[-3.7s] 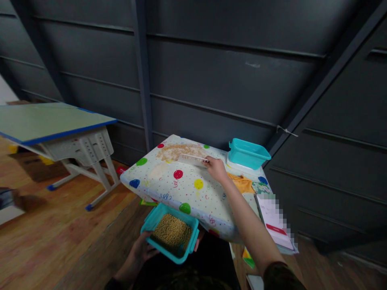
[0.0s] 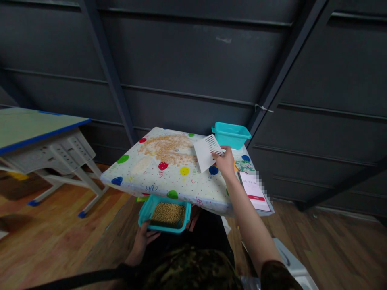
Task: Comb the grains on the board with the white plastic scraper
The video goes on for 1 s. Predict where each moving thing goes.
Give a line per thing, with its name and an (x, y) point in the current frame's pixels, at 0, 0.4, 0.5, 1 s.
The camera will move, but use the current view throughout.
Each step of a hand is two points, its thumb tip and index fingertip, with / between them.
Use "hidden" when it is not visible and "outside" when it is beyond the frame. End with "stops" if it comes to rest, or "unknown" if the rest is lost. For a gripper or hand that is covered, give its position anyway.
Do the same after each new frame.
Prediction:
white slotted plastic scraper: (207, 151) (206, 161) (202, 159) (183, 151)
right hand: (214, 153)/(218, 146) (212, 160)/(214, 151) (207, 159)/(209, 151) (189, 152)/(187, 140)

